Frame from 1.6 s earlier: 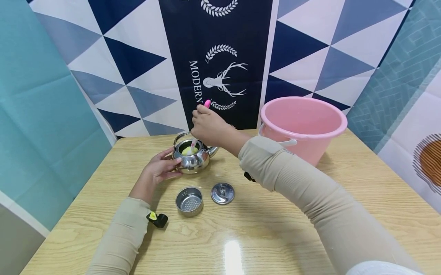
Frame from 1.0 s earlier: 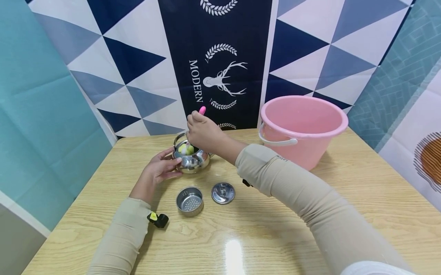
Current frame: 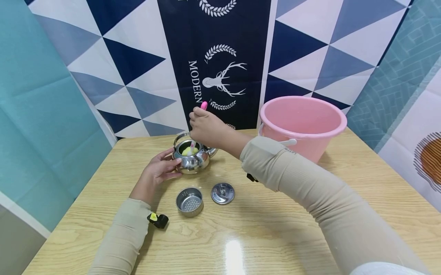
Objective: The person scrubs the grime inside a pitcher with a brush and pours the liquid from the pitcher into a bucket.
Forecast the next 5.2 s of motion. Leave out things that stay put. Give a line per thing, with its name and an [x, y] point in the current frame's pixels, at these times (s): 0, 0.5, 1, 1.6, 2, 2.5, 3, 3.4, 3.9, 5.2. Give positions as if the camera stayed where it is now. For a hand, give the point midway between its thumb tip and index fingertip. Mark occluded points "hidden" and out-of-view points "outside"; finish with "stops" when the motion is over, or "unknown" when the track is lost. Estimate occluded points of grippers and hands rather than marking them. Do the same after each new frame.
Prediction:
pink-handled yellow sponge brush: [195, 137] [193, 137] [198, 136] [199, 138] [195, 140] [196, 143] [204, 141] [201, 141] stops
right hand: [206, 132] [202, 131] [210, 130] [211, 135] [205, 137] [207, 140] [214, 137] [212, 139] [207, 141] [206, 142]

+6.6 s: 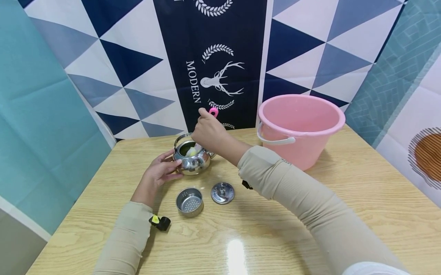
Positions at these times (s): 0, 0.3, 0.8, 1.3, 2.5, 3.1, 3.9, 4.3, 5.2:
right hand: [209, 135] [209, 145] [209, 139] [211, 133] [212, 133] [214, 135] [203, 134] [209, 131] [209, 125]

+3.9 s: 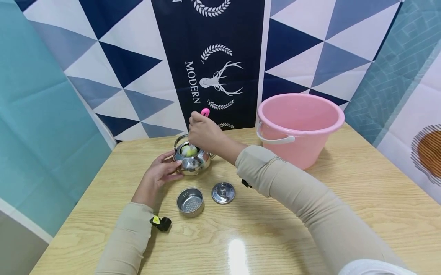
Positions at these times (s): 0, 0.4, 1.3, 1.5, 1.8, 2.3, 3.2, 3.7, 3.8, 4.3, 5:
pink-handled yellow sponge brush: [196, 137] [200, 137] [198, 132] [200, 130] [202, 128] [207, 129] [216, 135] [220, 134] [221, 134] [225, 132] [230, 141]
right hand: [202, 134] [208, 131] [208, 125] [211, 121] [215, 120] [218, 126] [228, 134] [232, 133] [233, 133] [240, 131] [247, 146]

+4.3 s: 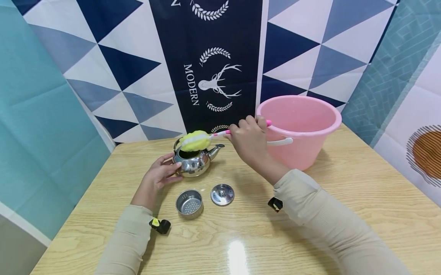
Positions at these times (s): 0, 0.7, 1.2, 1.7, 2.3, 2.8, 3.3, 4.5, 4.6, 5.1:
pink-handled yellow sponge brush: [224, 134] [229, 142] [235, 152] [260, 155] [280, 166] [281, 174] [280, 180] [279, 182] stops
right hand: [238, 133] [246, 147] [255, 160] [283, 166] [302, 176] [300, 180] [298, 187] [283, 181] [278, 180] [243, 168]

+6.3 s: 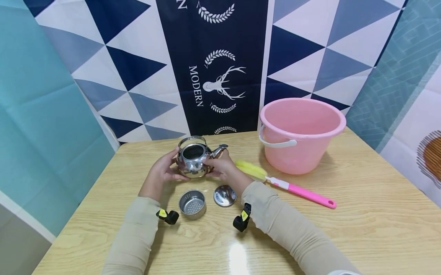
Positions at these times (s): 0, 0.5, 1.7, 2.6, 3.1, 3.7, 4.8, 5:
stainless steel teapot: [195, 161] [197, 156] [211, 143] [255, 124] [276, 109] [282, 101] [286, 92] [289, 90]
left hand: [186, 148] [186, 144] [200, 127] [244, 104] [268, 88] [276, 87] [280, 86] [284, 85]
right hand: [217, 156] [220, 150] [245, 129] [298, 108] [324, 92] [321, 88] [330, 83] [332, 81]

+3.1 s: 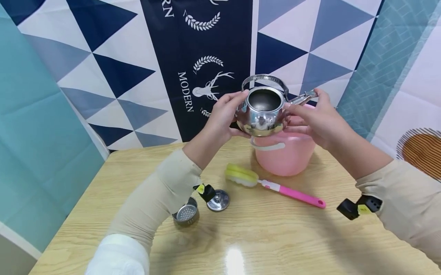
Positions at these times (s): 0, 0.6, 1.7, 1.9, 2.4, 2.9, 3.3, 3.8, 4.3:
stainless steel teapot: [263, 112] [269, 105] [272, 96] [275, 94] [279, 91] [282, 89] [284, 86] [283, 81] [285, 77]
left hand: [254, 92] [262, 90] [266, 89] [270, 88] [274, 89] [277, 89] [277, 87] [277, 83] [278, 80]
right hand: [307, 95] [304, 91] [313, 86] [316, 84] [317, 85] [319, 83] [320, 80] [321, 77] [322, 73]

